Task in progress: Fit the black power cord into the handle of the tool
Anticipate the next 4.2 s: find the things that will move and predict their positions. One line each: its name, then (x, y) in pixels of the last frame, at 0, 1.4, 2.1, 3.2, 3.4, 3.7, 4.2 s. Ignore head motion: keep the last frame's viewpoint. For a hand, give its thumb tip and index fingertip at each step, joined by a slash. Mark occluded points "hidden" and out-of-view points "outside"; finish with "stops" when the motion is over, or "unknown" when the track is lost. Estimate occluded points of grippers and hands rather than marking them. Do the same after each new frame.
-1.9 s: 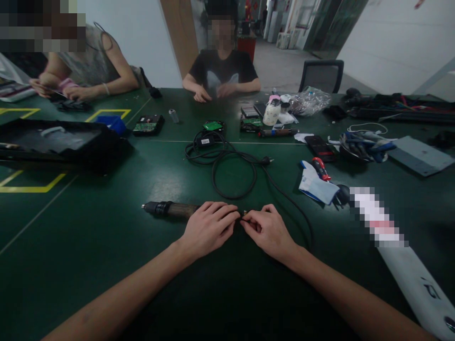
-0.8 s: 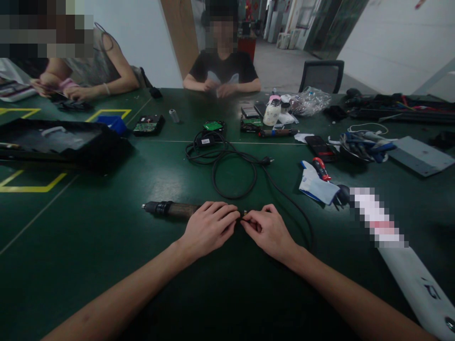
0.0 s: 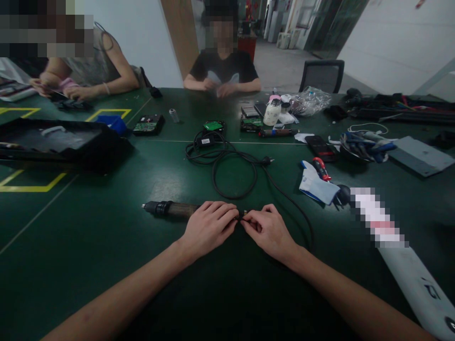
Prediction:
black electric screwdriver: (188, 211) (189, 211) (189, 210) (38, 220) (40, 217) (62, 218) (212, 202)
left hand: (234, 221)/(238, 214) (235, 221)/(238, 214) (234, 222)/(240, 215) (109, 196)/(108, 193) (132, 199)/(121, 202) (177, 208)/(173, 213) (256, 274)/(253, 266)
right hand: (244, 222)/(245, 223) (244, 223)/(245, 223) (244, 224)/(243, 223) (266, 212)/(259, 211) (265, 213)/(258, 213) (264, 218)/(257, 217) (260, 259)/(248, 260)

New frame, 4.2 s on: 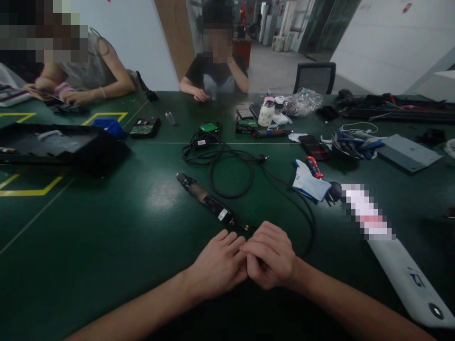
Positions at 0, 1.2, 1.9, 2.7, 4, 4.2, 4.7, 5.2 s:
black electric screwdriver: (207, 200) (197, 198) (187, 210) stops
left hand: (249, 268)/(246, 261) (223, 214)/(232, 198) (223, 218)/(228, 200) (204, 219)/(225, 206) (237, 218)/(237, 211) (237, 217)/(236, 210) (235, 219)/(236, 211) (234, 221)/(239, 214)
right hand: (251, 252)/(239, 252) (237, 232)/(233, 231) (241, 220)/(239, 220) (243, 222)/(245, 227) (246, 217)/(246, 222) (245, 216)/(244, 219) (246, 220)/(246, 221) (244, 221)/(247, 223)

